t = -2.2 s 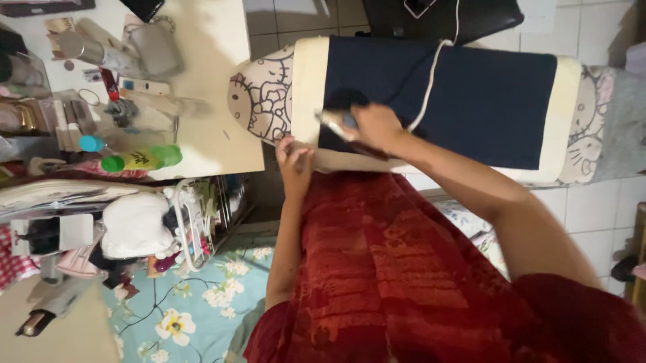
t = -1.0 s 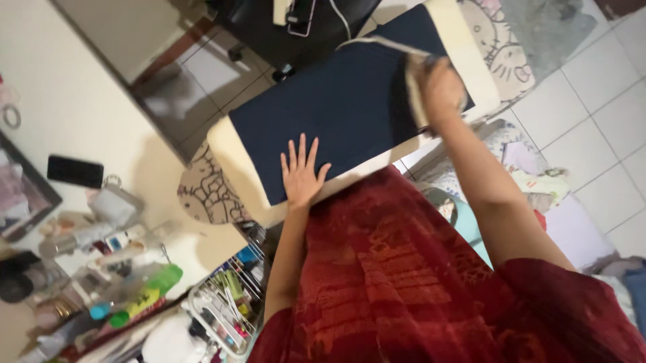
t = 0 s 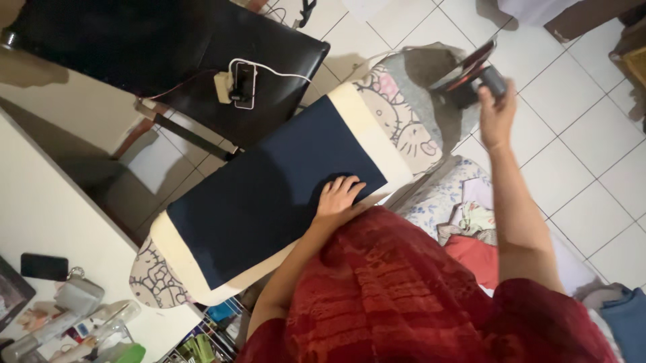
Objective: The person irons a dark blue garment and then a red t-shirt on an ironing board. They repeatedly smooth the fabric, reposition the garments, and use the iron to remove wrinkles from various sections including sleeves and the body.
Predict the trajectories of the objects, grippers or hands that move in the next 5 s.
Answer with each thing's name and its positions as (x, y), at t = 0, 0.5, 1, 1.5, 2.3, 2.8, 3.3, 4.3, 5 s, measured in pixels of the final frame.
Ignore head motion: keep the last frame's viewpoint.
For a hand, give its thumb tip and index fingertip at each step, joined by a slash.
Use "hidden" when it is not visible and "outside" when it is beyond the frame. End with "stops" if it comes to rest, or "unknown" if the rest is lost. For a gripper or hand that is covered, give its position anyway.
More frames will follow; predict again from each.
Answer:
clothes iron with white cord: (470, 81) (449, 92) (440, 103) (398, 236) stops
dark blue shirt: (275, 192) (275, 192) (275, 192) (247, 192) (317, 327) outside outside outside outside
left hand: (363, 205)/(362, 184) (329, 190)/(318, 176) (204, 236)/(175, 243) (192, 242)/(175, 252) (241, 139)/(249, 121) (397, 230)/(403, 223) outside (354, 362)/(361, 350) outside
right hand: (479, 86)/(493, 77) (455, 102)/(466, 95) (444, 121)/(467, 104) (328, 157)/(343, 147) outside/(411, 359) unknown

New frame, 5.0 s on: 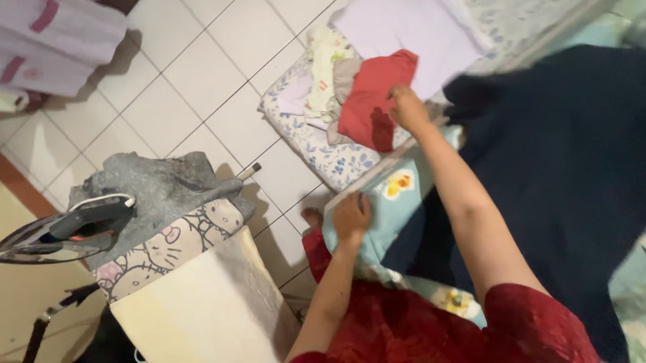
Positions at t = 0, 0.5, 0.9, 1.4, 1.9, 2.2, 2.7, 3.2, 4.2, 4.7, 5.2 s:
red t-shirt: (376, 101) (392, 74) (383, 103) outside outside outside outside outside outside outside outside
left hand: (365, 196)/(360, 194) (388, 216)/(384, 200) (388, 195)/(385, 186) (260, 248)/(256, 231) (191, 320)/(182, 308) (201, 308)/(192, 284) (196, 322)/(187, 310) (177, 338)/(186, 314) outside outside outside
right hand: (392, 109)/(390, 98) (375, 97)/(364, 86) (408, 108)/(408, 102) (346, 329)/(351, 326) (231, 234)/(212, 244) (229, 306)/(189, 301) (166, 307)/(168, 308) (165, 353)/(119, 349) outside unknown

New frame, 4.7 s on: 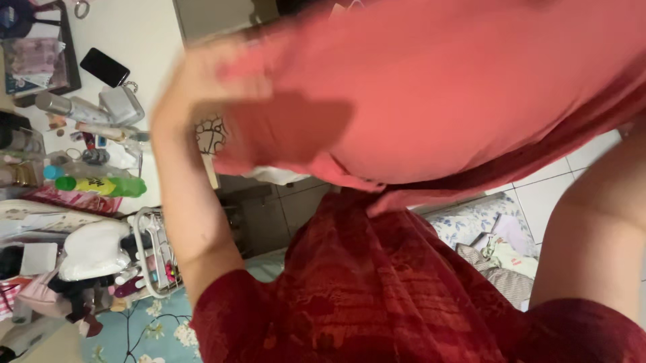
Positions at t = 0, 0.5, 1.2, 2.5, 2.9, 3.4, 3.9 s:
red t-shirt: (434, 101) (352, 99) (344, 92) (341, 96) (347, 94) (370, 85) (409, 81)
left hand: (262, 91)/(264, 75) (303, 61)/(287, 42) (397, 189)/(386, 152) (387, 132)/(392, 133) (425, 125)/(431, 125) (415, 173)/(409, 172) (386, 127)/(390, 131)

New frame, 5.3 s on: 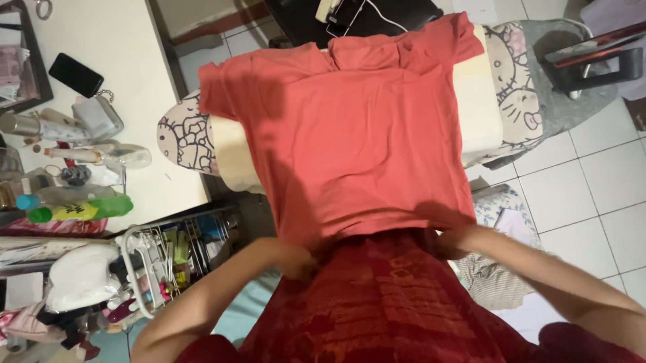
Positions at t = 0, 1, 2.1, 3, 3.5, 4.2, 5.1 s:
red t-shirt: (353, 136) (350, 114) (347, 27) (322, 153) (308, 120) (315, 140) (306, 159)
left hand: (314, 244)/(318, 242) (229, 112)/(231, 122) (22, 43)/(32, 22) (159, 156)/(159, 137) (326, 131)/(310, 118) (300, 103)/(290, 106) (349, 170)/(328, 148)
right hand: (440, 195)/(430, 199) (458, 61)/(444, 66) unknown

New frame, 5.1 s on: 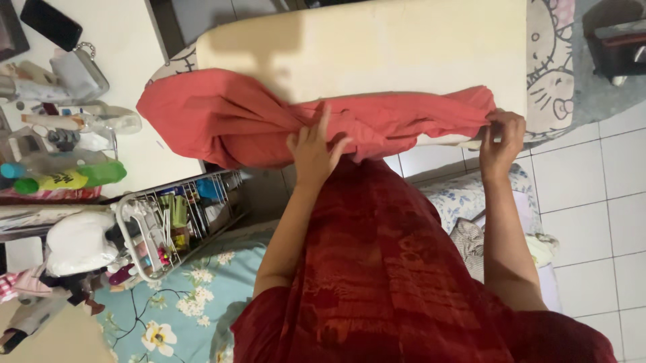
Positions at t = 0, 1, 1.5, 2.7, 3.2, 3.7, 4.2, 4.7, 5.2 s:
clothes iron with white cord: (620, 50) (620, 50) (620, 50) (439, 100) (457, 109) (457, 114) (464, 118) stops
red t-shirt: (303, 123) (325, 67) (319, 74) (312, 95) (315, 96) (319, 102) (342, 102) stops
left hand: (350, 140)/(328, 113) outside (411, 112)/(431, 85) (399, 141)/(386, 141) (388, 144)/(378, 140) (391, 148)/(378, 143) (346, 356)/(371, 340) (412, 318)/(400, 301) (426, 49)/(432, 25)
right hand: (489, 124)/(490, 117) (467, 53)/(486, 46) (461, 94)/(477, 83) (436, 98)/(458, 82) (438, 119)/(454, 106) (435, 130)/(450, 116) (437, 138)/(443, 112) (440, 128)/(450, 107) (443, 120)/(460, 111)

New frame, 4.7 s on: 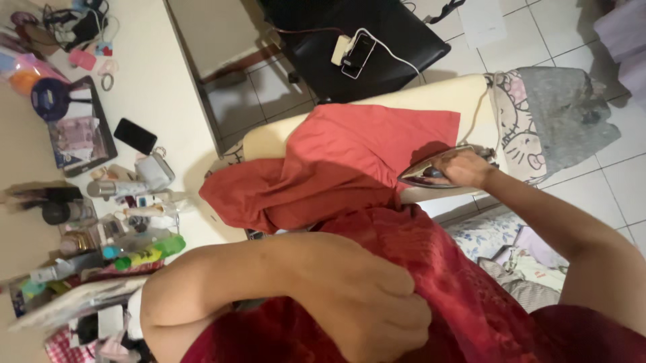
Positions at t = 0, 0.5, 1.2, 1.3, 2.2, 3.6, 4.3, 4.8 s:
clothes iron with white cord: (444, 169) (446, 168) (425, 120) (420, 113) (399, 121) (446, 134) (420, 137) (429, 145)
left hand: (389, 337)/(376, 321) (398, 119)/(400, 101) (359, 111)/(354, 111) (358, 109)/(353, 109) (352, 104)/(348, 105) (394, 169)/(403, 156) (397, 179)/(404, 173) (383, 169)/(387, 165)
right hand: (428, 179)/(434, 161) (429, 172)/(443, 163) (408, 126)/(424, 115) (404, 116)/(419, 108) (390, 110)/(405, 111) (438, 125)/(456, 127) (409, 129)/(425, 130) (421, 137)/(434, 132)

